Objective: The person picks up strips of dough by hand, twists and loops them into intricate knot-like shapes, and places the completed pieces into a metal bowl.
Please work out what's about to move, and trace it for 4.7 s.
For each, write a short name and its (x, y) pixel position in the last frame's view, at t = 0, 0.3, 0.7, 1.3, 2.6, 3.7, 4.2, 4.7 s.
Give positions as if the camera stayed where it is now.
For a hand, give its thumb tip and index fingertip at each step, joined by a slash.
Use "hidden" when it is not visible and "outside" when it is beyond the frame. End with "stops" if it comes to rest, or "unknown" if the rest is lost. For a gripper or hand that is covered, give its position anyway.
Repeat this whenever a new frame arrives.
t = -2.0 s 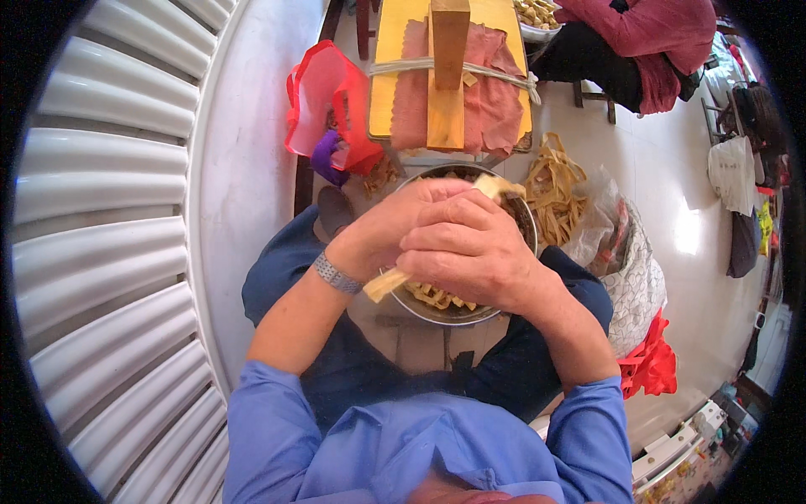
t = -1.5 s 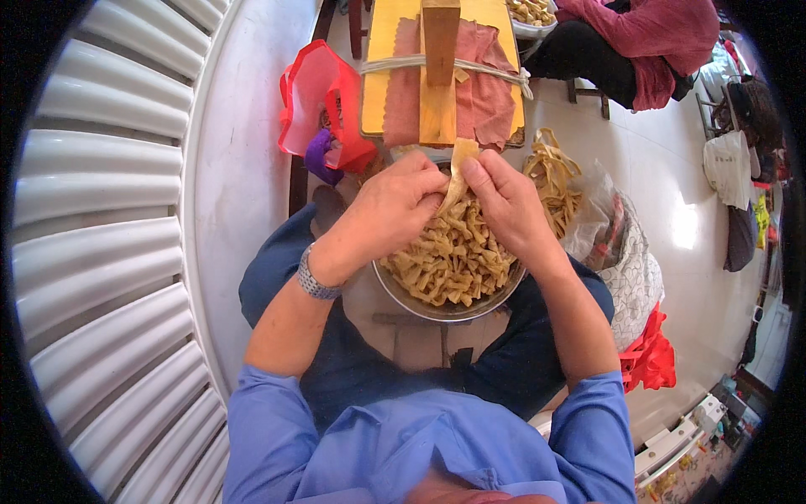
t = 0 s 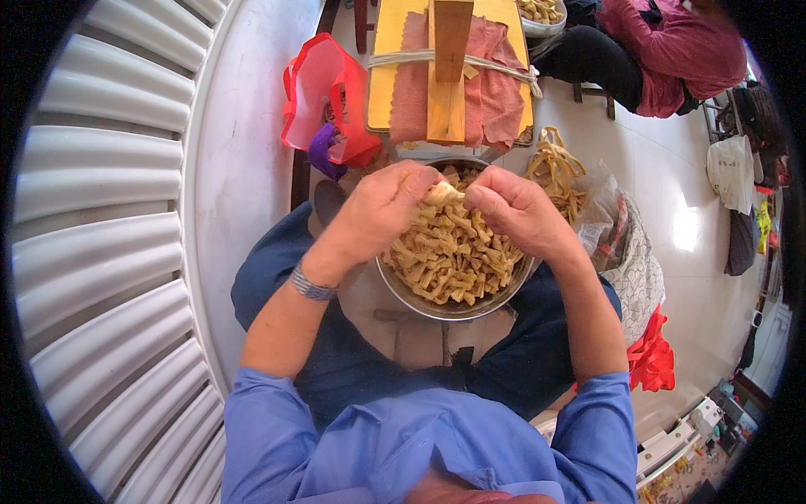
long pale yellow dough strip: (446, 193) (443, 202) (443, 248) (477, 124) (472, 196) (462, 199) (447, 197) (456, 174)
left hand: (431, 180)/(438, 181) (451, 221)/(456, 200) (431, 258)/(429, 256) (427, 120)/(420, 114) (489, 191)/(497, 188) (453, 212)/(463, 201) (440, 201)/(452, 187) (444, 183)/(466, 150)
right hand: (470, 190)/(471, 203) (452, 204)/(460, 204) (461, 251)/(475, 245) (492, 128)/(495, 124) (489, 210)/(484, 183) (470, 188)/(476, 184) (460, 200)/(457, 211) (471, 179)/(469, 174)

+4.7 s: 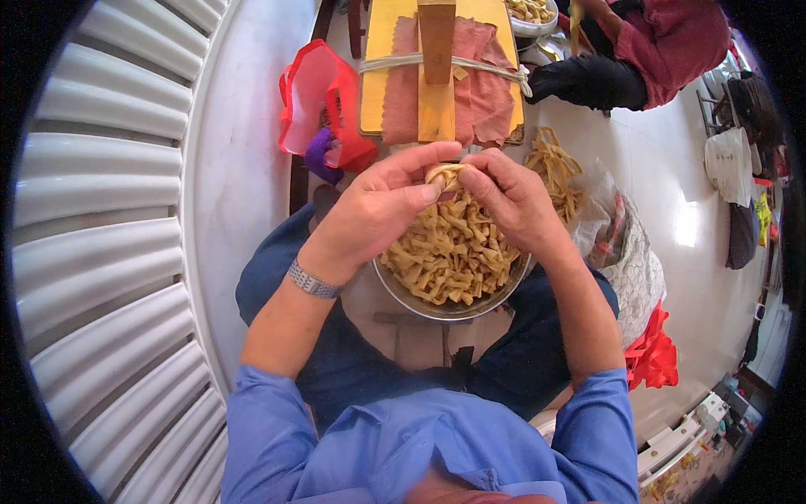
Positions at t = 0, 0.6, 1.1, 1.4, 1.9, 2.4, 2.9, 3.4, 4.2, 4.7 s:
long pale yellow dough strip: (447, 174) (434, 193) (440, 192) (436, 221) (427, 268) (448, 105) (449, 149) (468, 143) (442, 207) (442, 171)
left hand: (435, 182)/(456, 150) (451, 190)/(446, 149) (423, 197)/(430, 183) (433, 212)/(441, 194) (423, 280)/(410, 278) (420, 111)/(419, 100) (430, 150)/(430, 172) (463, 172)/(482, 166) (436, 196)/(440, 178) (436, 175)/(440, 169)
right hand: (463, 178)/(461, 173) (449, 192)/(438, 206) (459, 204)/(461, 202) (442, 208)/(446, 197) (440, 279)/(457, 275) (484, 121)/(476, 103) (475, 160)/(467, 147) (430, 266)/(400, 257) (454, 185)/(451, 206) (447, 183)/(452, 178)

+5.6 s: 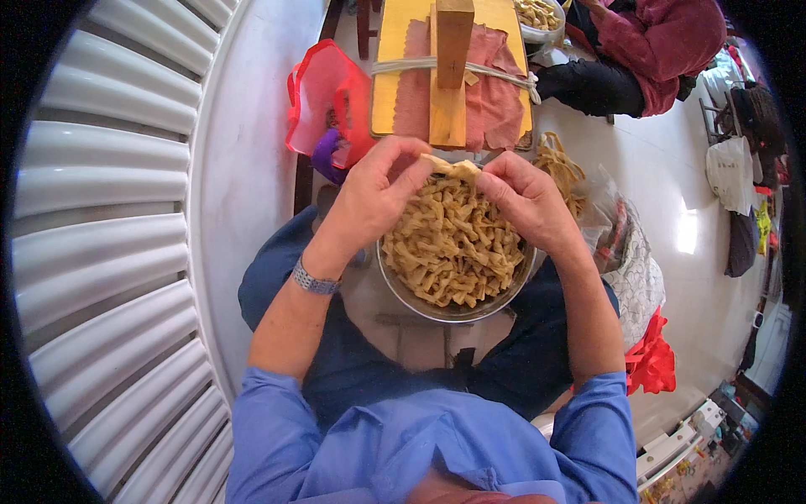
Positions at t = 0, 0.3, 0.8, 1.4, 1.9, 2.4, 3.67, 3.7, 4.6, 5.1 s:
long pale yellow dough strip: (458, 169) (479, 198) (510, 244) (490, 226) (439, 248) (460, 110) (485, 146) (487, 149) (461, 216) (463, 181)
left hand: (427, 165)/(426, 155) (458, 205)/(473, 172) (492, 255)/(488, 240) (474, 242)/(468, 226) (418, 250)/(402, 247) (430, 106)/(432, 102) (490, 149)/(495, 168) (493, 151)/(498, 170) (449, 205)/(466, 180) (450, 180)/(457, 167)
right hand: (477, 181)/(479, 187) (466, 195)/(465, 185) (586, 411)/(621, 428) (467, 245)/(483, 184) (461, 261)/(477, 257) (496, 131)/(487, 113) (450, 243)/(435, 232) (452, 244)/(438, 233) (469, 195)/(462, 215) (468, 185)/(467, 184)

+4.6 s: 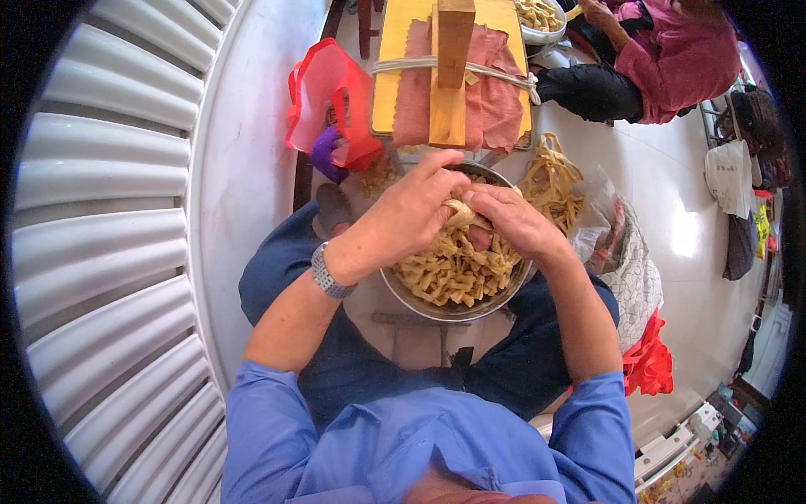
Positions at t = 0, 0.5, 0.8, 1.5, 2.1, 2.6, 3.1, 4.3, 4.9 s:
long pale yellow dough strip: (460, 214) (462, 179) (467, 176) (456, 196) (441, 233) (458, 108) (446, 168) (454, 198) (452, 177)
left hand: (448, 204)/(465, 179) (449, 178)/(457, 165) (465, 191)/(456, 188) (451, 200)/(453, 174) (423, 239)/(407, 235) (426, 106)/(427, 103) (431, 139)/(445, 179) (439, 190)/(449, 179) (441, 185)/(461, 156)
right hand: (468, 193)/(461, 214) (467, 183)/(466, 183) (485, 171)/(471, 181) (467, 197)/(468, 192) (465, 245)/(476, 238) (491, 128)/(491, 117) (470, 172)/(464, 160) (467, 178)/(461, 194) (458, 186)/(460, 180)

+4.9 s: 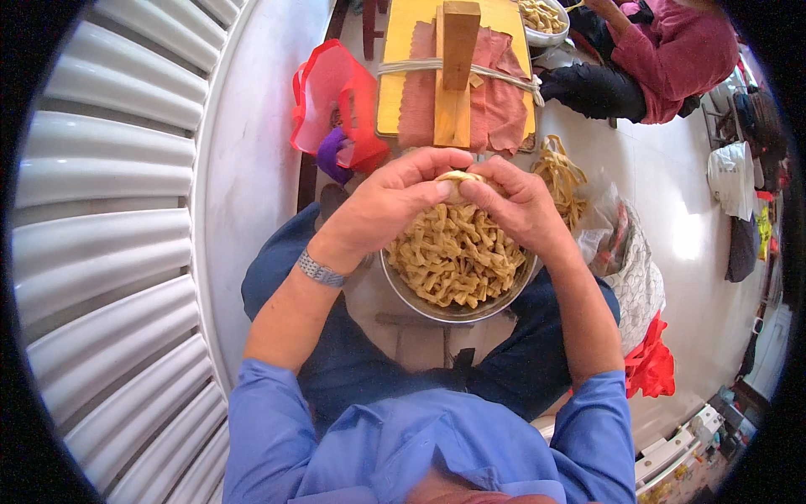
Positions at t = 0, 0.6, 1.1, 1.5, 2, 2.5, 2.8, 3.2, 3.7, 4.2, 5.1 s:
long pale yellow dough strip: (457, 179) (453, 192) (451, 195) (460, 208) (443, 251) (462, 119) (476, 128) (454, 165) (453, 214) (468, 192) (444, 198)
left hand: (446, 187)/(466, 158) (468, 196)/(471, 164) (438, 198)/(441, 191) (459, 216)/(463, 199) (428, 260)/(409, 258) (437, 122)/(438, 113) (435, 117)/(430, 117) (437, 141)/(458, 178) (477, 128)/(498, 154) (497, 197)/(508, 187) (437, 203)/(447, 184)
right hand: (463, 188)/(465, 182) (472, 179)/(451, 193) (471, 200)/(477, 200) (466, 209)/(478, 204) (467, 256)/(475, 250) (486, 130)/(495, 131) (489, 128)/(503, 129) (478, 171)/(474, 152) (464, 215)/(462, 200) (481, 203)/(483, 186) (454, 189)/(453, 204)

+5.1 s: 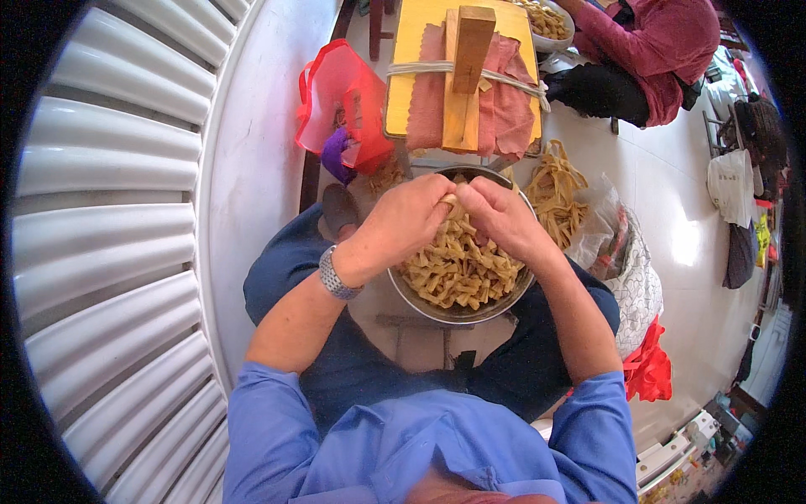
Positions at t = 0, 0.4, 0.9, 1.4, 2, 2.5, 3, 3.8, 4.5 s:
long pale yellow dough strip: (450, 199) (459, 189) (468, 178) (454, 182) (516, 202) (454, 183) (472, 128) (415, 254) (461, 196)
left hand: (442, 205)/(452, 186) (454, 193)/(464, 192) (464, 188)/(463, 183) (427, 173)/(425, 163) (455, 253)/(451, 246) (436, 191)/(431, 196) (440, 123)/(437, 118) (481, 161)/(501, 173) (446, 196)/(452, 185)
right hand: (459, 191)/(458, 206) (475, 189)/(480, 185) (477, 181)/(472, 186) (475, 195)/(479, 198) (456, 251)/(464, 246) (477, 198)/(486, 192) (495, 138)/(497, 136) (445, 243)/(427, 229) (475, 184)/(476, 200)

